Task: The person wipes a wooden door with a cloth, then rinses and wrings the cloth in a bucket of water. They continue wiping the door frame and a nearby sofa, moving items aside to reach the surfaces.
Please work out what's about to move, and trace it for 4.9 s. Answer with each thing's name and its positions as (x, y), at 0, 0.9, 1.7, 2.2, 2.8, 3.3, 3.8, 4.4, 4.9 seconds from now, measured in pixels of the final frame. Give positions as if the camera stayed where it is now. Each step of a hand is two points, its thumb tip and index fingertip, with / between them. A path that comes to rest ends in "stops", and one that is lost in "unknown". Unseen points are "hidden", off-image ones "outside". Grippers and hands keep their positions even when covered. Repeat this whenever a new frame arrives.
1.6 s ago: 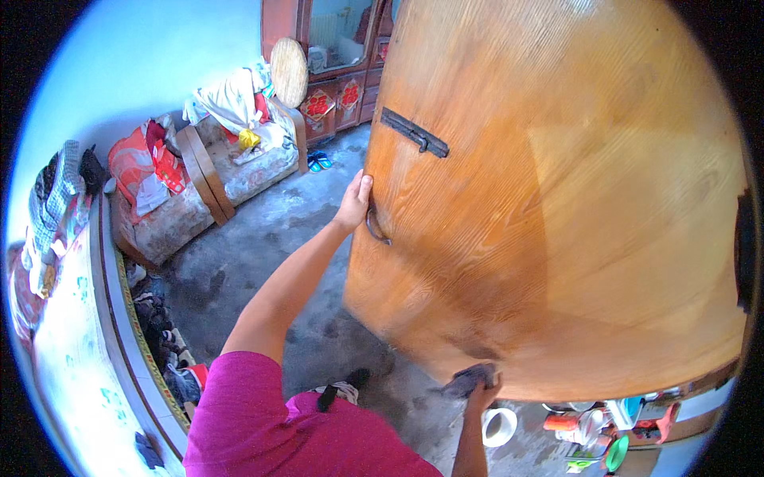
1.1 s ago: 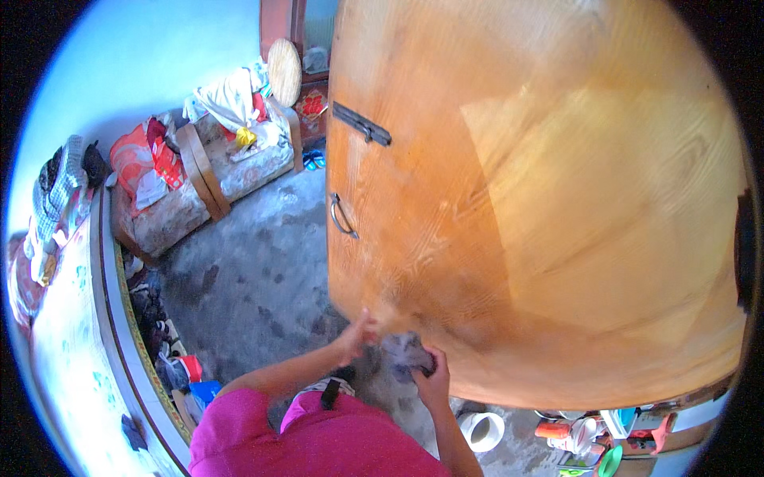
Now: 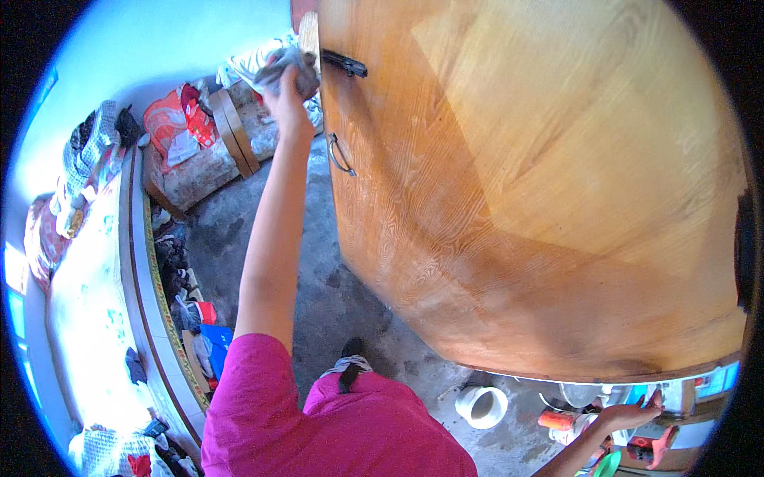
gray cloth: (290, 72) (362, 125) (322, 166) (274, 252) (289, 232) (291, 206) (299, 211) (279, 193) (257, 141)
wooden door: (519, 197) (524, 179) (508, 149) (477, 167) (468, 145) (487, 152) (482, 147) (476, 143) (475, 145)
left hand: (293, 70)/(282, 59) (372, 119)/(368, 121) (327, 159)/(319, 162) (265, 252)/(277, 242) (301, 252)/(293, 236) (307, 239)/(294, 207) (313, 234)/(294, 203) (291, 218)/(268, 189) (279, 162)/(236, 137)
right hand: (656, 407)/(660, 391) (658, 392)/(655, 393) (544, 309)/(556, 295) (335, 275)/(327, 260) (299, 276)/(299, 256) (308, 265)/(304, 239) (306, 273)/(304, 250) (300, 274)/(308, 262) (289, 276)/(300, 260)

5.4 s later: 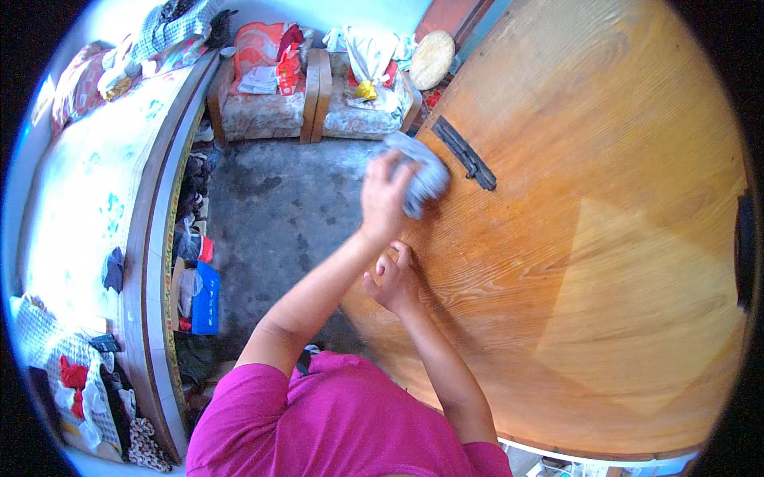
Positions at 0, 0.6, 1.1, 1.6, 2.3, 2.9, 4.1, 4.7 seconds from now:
gray cloth: (420, 174) (386, 205) (376, 206) (366, 246) (375, 275) (413, 290) (392, 260) (384, 270)
wooden door: (567, 256) (559, 262) (579, 254) (572, 256) (566, 258) (550, 253) (561, 252) (564, 253)
left hand: (414, 192)/(420, 168) (378, 225)/(387, 202) (375, 223)/(372, 200) (358, 260)/(364, 237) (370, 259)/(380, 258) (375, 276)/(395, 295) (395, 174)/(404, 175) (404, 178)/(405, 181)
right hand: (365, 274)/(382, 266) (370, 274)/(386, 269) (379, 276)/(394, 271) (384, 275)/(397, 271) (387, 270)/(396, 261) (472, 280)/(454, 258) (405, 255)/(406, 232) (410, 244)/(405, 229)

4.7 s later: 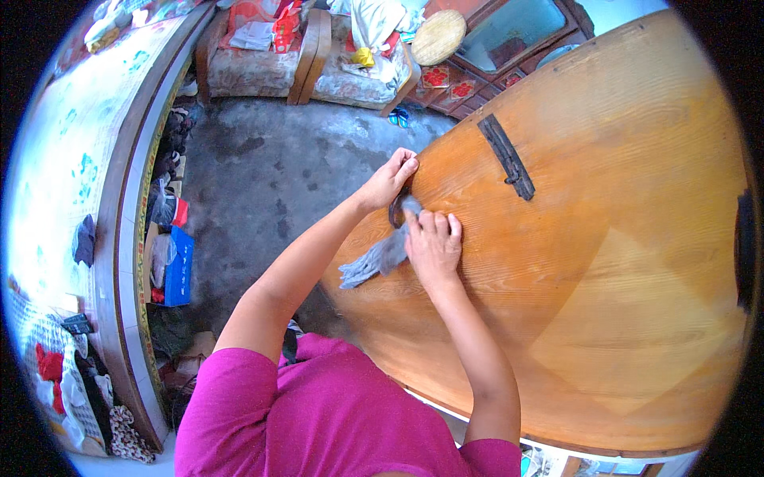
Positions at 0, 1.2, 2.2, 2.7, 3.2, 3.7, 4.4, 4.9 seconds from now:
gray cloth: (384, 253) (379, 256) (368, 263) (329, 268) (350, 171) (360, 187) (369, 203) (395, 145)
wooden door: (571, 262) (567, 262) (559, 257) (558, 253) (559, 258) (542, 246) (535, 245) (532, 242)
left hand: (416, 160)/(415, 161) (418, 162)/(419, 164) (337, 238)/(359, 246) (308, 246)/(336, 250) (376, 231)/(382, 210) (386, 214)/(385, 195) (380, 217)/(381, 207) (404, 148)/(409, 129)
right hand: (415, 228)/(411, 213) (410, 253)/(410, 240) (402, 252)/(403, 242) (383, 253)/(399, 229) (369, 256)/(400, 220) (379, 255)/(399, 219) stops

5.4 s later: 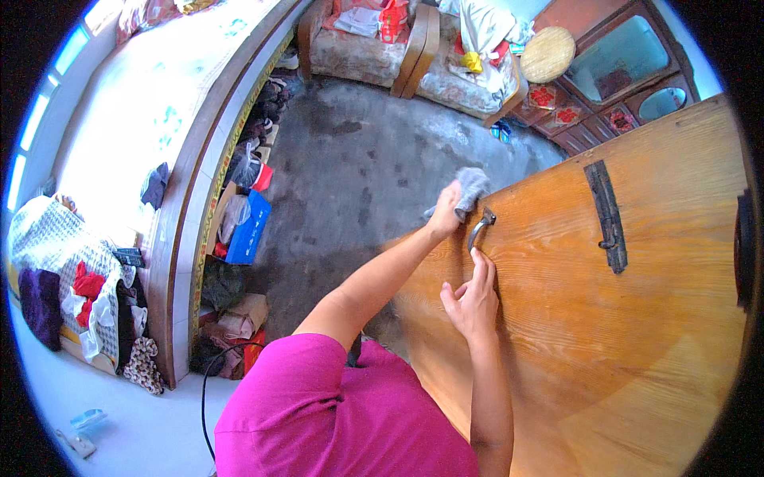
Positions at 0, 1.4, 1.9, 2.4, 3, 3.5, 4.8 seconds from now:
gray cloth: (468, 190) (408, 222) (428, 228) (479, 216) (471, 217) (500, 197) (536, 159)
wooden door: (603, 304) (609, 306) (606, 324) (610, 324) (611, 330) (615, 334) (635, 317)
left hand: (462, 184)/(473, 183) (413, 218)/(411, 219) (444, 243)/(442, 226) (483, 226)/(490, 223) (466, 245)/(473, 228) (491, 210)/(503, 200) (515, 179)/(535, 161)
right hand: (448, 284)/(477, 249) (449, 277)/(471, 237) (463, 291)/(480, 253) (472, 288)/(491, 250) (465, 282)/(486, 246) (463, 280)/(489, 247) (456, 268)/(485, 241)

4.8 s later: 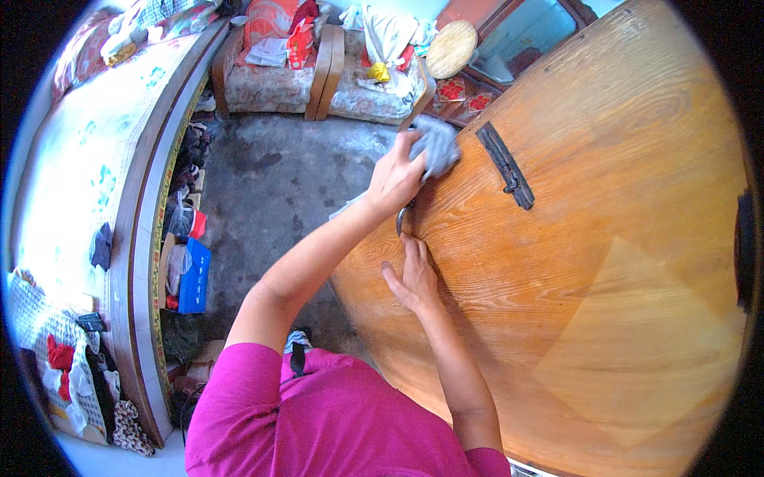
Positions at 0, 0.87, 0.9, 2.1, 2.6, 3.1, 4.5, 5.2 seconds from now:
gray cloth: (434, 147) (466, 197) (469, 199) (510, 321) (445, 259) (480, 317) (481, 389) (528, 445)
wooden door: (573, 262) (572, 276) (572, 278) (571, 275) (573, 293) (559, 310) (563, 263) (549, 243)
left hand: (418, 170)/(433, 148) (470, 218)/(484, 202) (473, 223)/(487, 206) (460, 132)/(460, 131) (467, 139)/(462, 147) (464, 134)/(465, 136) (513, 188)/(504, 171) (477, 215)/(483, 188)
right hand: (384, 265)/(406, 234) (385, 257)/(391, 233) (387, 256)/(390, 233) (541, 328)/(558, 337) (402, 207)/(404, 204) (486, 319)/(487, 306) (513, 382)/(519, 383) (539, 428)/(548, 429)

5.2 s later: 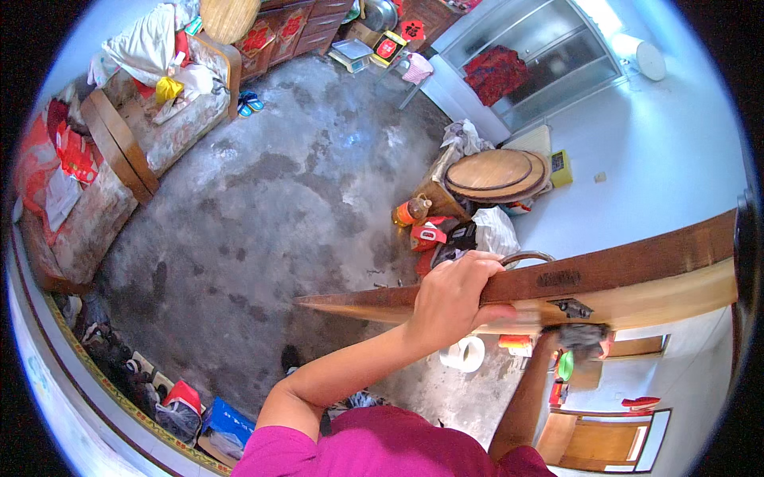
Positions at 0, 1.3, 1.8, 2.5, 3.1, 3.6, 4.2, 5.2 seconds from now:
gray cloth: (581, 340) (503, 317) (618, 298) (617, 323) (481, 360) (491, 378) (483, 361) hidden
wooden door: (585, 296) (619, 249) (540, 234) (515, 222) (537, 241) (545, 331) stops
left hand: (512, 314)/(495, 267) (464, 158)/(457, 146) (333, 117)/(327, 102) (347, 74)/(320, 63) (438, 151)/(417, 120) (461, 324)/(454, 320) (472, 386)/(469, 380) (447, 364)/(451, 357)
right hand: (583, 327)/(587, 317) (513, 319)/(522, 314) (607, 299)/(622, 298) (612, 320)/(624, 325) (486, 364)/(486, 363) (501, 376)/(492, 376) (486, 365)/(480, 365) (519, 377)/(527, 378)

